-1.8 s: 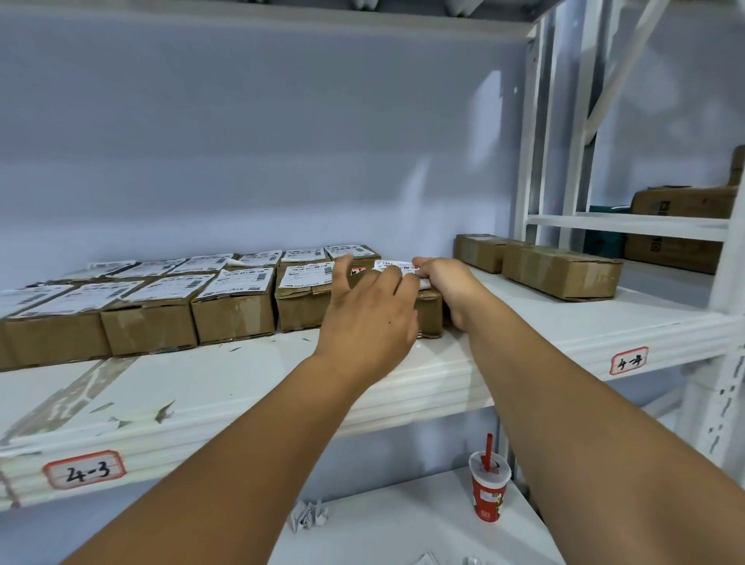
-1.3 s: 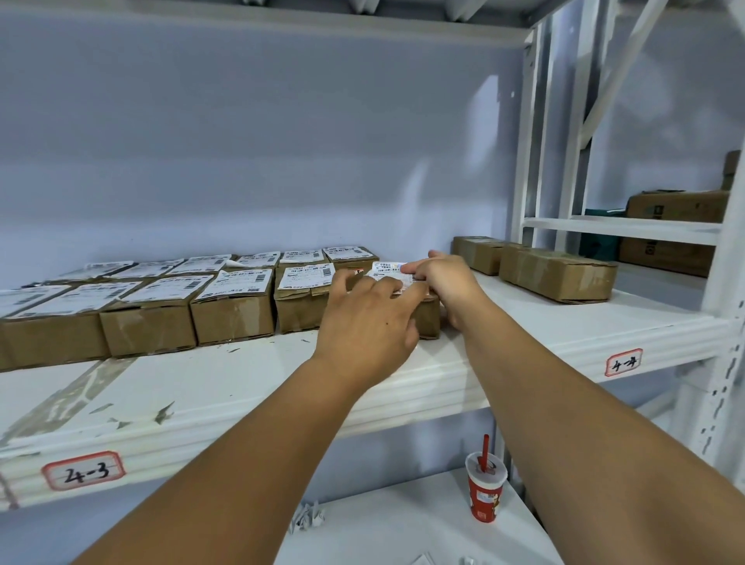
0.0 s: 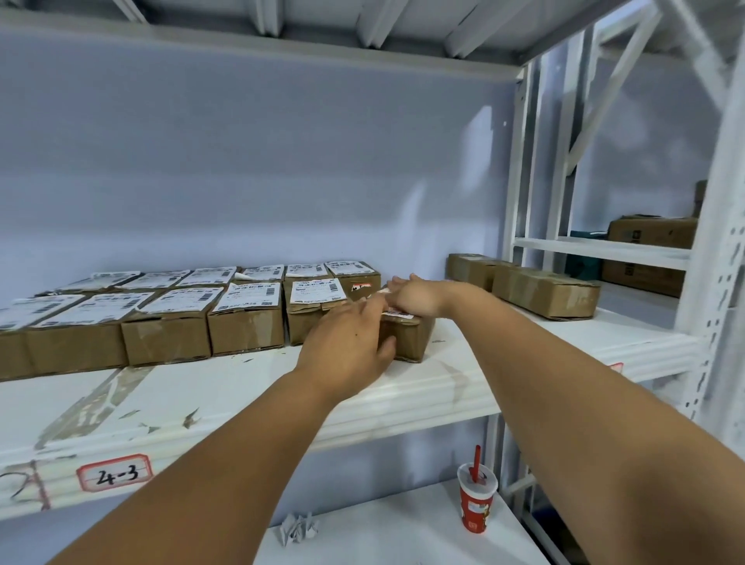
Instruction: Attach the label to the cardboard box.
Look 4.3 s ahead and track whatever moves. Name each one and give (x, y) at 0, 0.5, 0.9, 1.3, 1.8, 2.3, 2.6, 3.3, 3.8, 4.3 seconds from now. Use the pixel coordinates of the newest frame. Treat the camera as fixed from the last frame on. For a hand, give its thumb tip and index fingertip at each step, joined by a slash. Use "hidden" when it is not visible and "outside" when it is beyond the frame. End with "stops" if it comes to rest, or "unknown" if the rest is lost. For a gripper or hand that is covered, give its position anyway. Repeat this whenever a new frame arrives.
small brown cardboard box: (405, 331) (404, 326) (404, 322) (405, 319) (396, 311) (383, 308) (379, 307) (383, 302) stops
white shipping label: (393, 306) (395, 302) (402, 299) (400, 295) (385, 289) (369, 287) stops
small brown cardboard box: (545, 292) (545, 292) (545, 292) (545, 292) (545, 292) (545, 292) (545, 292) (545, 292) (538, 289) (516, 271)
left hand: (392, 330)/(386, 302) (376, 321)/(378, 292) (365, 324)/(383, 296) (369, 324)/(386, 288) (379, 330)/(389, 286) (375, 333)/(366, 288) (374, 334)/(368, 287) (393, 327)/(398, 314) (380, 327)/(389, 314) (379, 323)/(388, 320)
right hand: (381, 298)/(380, 304) (408, 301)/(396, 301) (427, 286)/(427, 286) (415, 293)/(411, 292) (414, 308)/(402, 292) (412, 323)/(385, 292) (406, 321)/(394, 274) (513, 291)/(511, 257) (535, 307)/(541, 279) (488, 289)/(537, 260)

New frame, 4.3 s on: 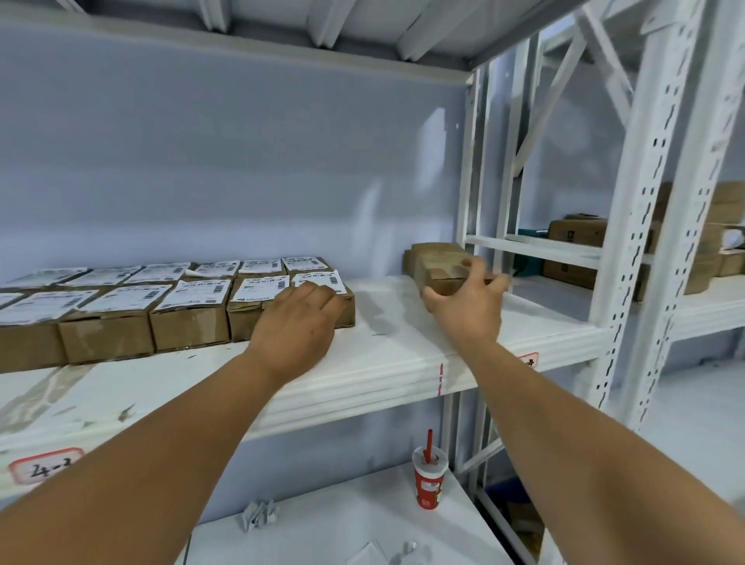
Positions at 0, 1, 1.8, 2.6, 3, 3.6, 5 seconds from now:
small brown cardboard box: (447, 270) (83, 379) (142, 367) stops
left hand: (318, 320)/(329, 316) (46, 359)/(43, 336) outside outside outside outside outside
right hand: (424, 286)/(469, 260) (100, 301)/(95, 344) outside outside outside outside outside

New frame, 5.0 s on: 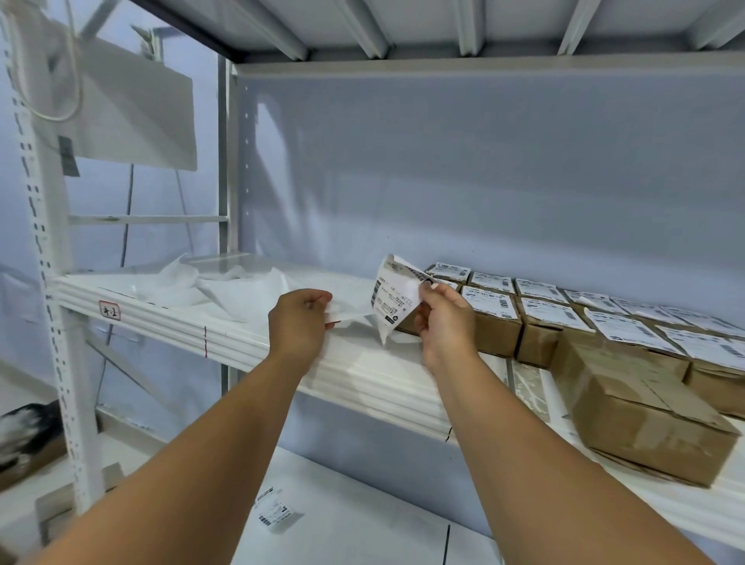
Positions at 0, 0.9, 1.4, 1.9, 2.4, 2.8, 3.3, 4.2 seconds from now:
white shipping label: (397, 296) (458, 262) (355, 306) (373, 289) (382, 280) (390, 282) (401, 277) (413, 285)
translucent label backing paper: (347, 312) (351, 304) (295, 289) (308, 296) (335, 286) (347, 298) stops
left hand: (316, 297)/(329, 292) (305, 299)/(318, 281) (299, 311)/(279, 280) (301, 308)/(312, 297) (350, 306)/(360, 297) (318, 292)/(326, 282) (311, 280)/(288, 250) (370, 311)/(370, 325)
right hand: (418, 289)/(422, 289) (438, 283)/(441, 282) (373, 314)/(370, 306) (382, 304)/(379, 297) (394, 294)/(388, 285) (402, 295)/(397, 290) (410, 290)/(407, 286) (433, 292)/(422, 292)

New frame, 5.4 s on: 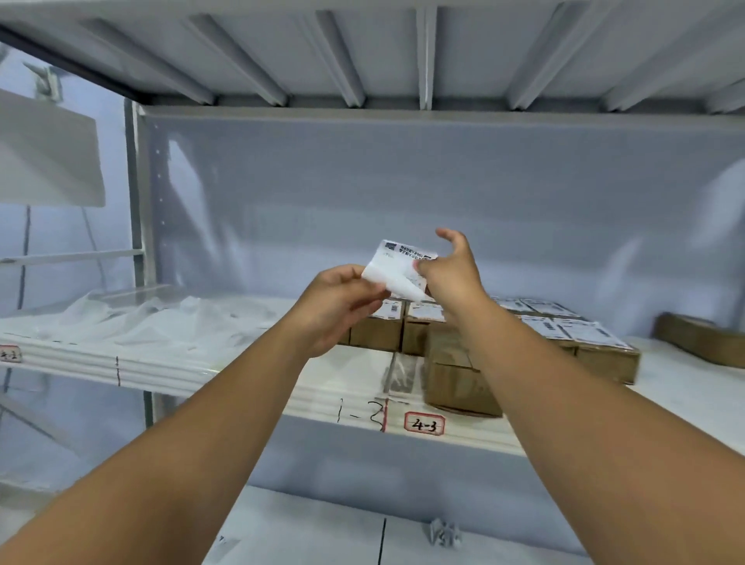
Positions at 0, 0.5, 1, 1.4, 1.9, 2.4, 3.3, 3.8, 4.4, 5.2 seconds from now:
small brown cardboard box: (461, 373) (461, 373) (461, 373) (461, 373) (461, 373) (461, 373) (460, 380) (463, 383) (482, 388) (455, 390)
white shipping label: (399, 269) (493, 313) (478, 332) (476, 340) (475, 349) (475, 351) (474, 348) (476, 353) (492, 371) (456, 368)
left hand: (383, 287)/(385, 280) (464, 326)/(473, 325) (459, 349)/(465, 348) (454, 355)/(462, 356) (457, 358)/(464, 363) (470, 354)/(463, 369) (489, 361)/(466, 327) (483, 374)/(458, 334) (472, 340)/(455, 346) (413, 335)/(397, 314)
right hand: (420, 265)/(434, 231) (500, 314)/(492, 307) (486, 328)/(470, 317) (484, 335)/(469, 323) (484, 335)/(470, 332) (479, 337)/(471, 346) (470, 356)/(463, 329) (474, 377)/(464, 333) (511, 355)/(483, 350) (495, 340)/(486, 342)

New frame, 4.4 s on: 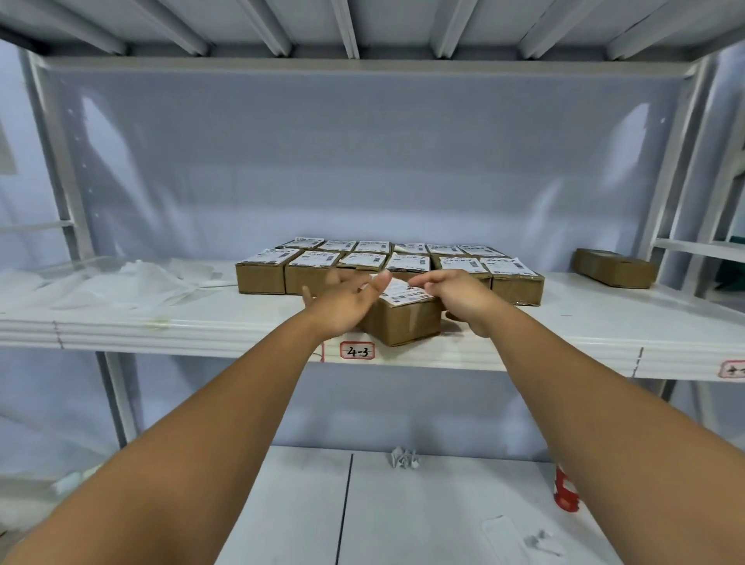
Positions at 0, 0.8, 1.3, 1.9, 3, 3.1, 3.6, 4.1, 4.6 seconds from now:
small brown cardboard box: (402, 312) (379, 316) (370, 323) (417, 249) (560, 257) (546, 262) (522, 256) stops
white shipping label: (402, 292) (374, 294) (364, 299) (420, 230) (572, 236) (554, 241) (528, 244) (529, 242) hidden
left hand: (389, 270)/(383, 282) (340, 273)/(329, 257) (343, 296)/(360, 307) (389, 242)/(386, 240) (537, 251)/(532, 245) (533, 254)/(521, 253) (529, 262)/(511, 265) (525, 247)/(518, 251) (500, 243)/(501, 215)
right hand: (429, 285)/(406, 283) (416, 273)/(410, 277) (409, 250)/(414, 246) (424, 264)/(437, 228) (572, 242)/(571, 249) (554, 244)/(551, 257) (527, 259)/(538, 252) (538, 249)/(539, 239) (532, 239)/(521, 225)

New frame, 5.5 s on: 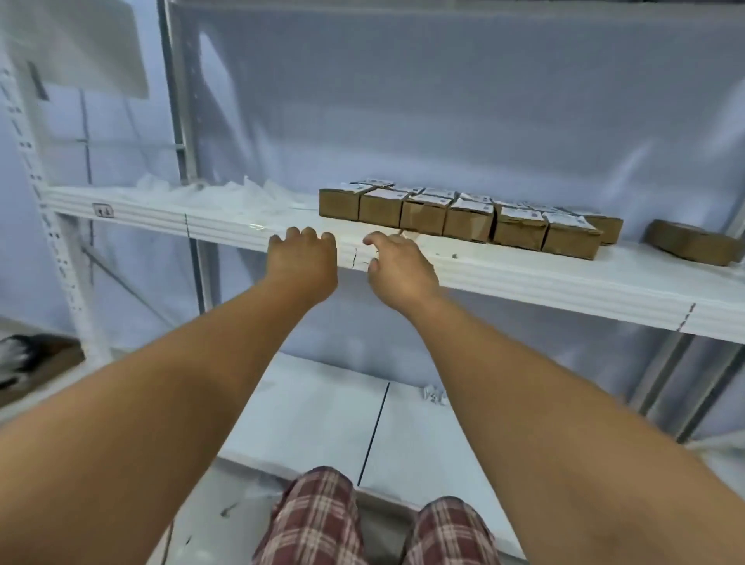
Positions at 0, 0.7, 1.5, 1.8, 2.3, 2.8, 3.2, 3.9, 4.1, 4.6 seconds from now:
white shipping label: hidden (254, 383) (254, 383) (254, 383) (254, 383) (265, 378) (280, 366) (376, 288) (442, 256) (563, 214)
left hand: (317, 261)/(318, 245) (219, 348)/(223, 344) (250, 398)/(252, 394) (254, 403)/(257, 401) (256, 398)/(257, 394) (265, 394)/(270, 382) (254, 364)/(245, 350) (340, 281)/(348, 278) (405, 260)/(412, 250) (550, 225)/(563, 195)
right hand: (380, 259)/(368, 236) (281, 356)/(263, 340) (288, 392)/(276, 381) (287, 389)/(276, 379) (283, 391)/(272, 382) (266, 370)/(262, 374) (286, 360)/(278, 364) (417, 284)/(404, 277) (495, 242)/(483, 232) (607, 208)/(584, 193)

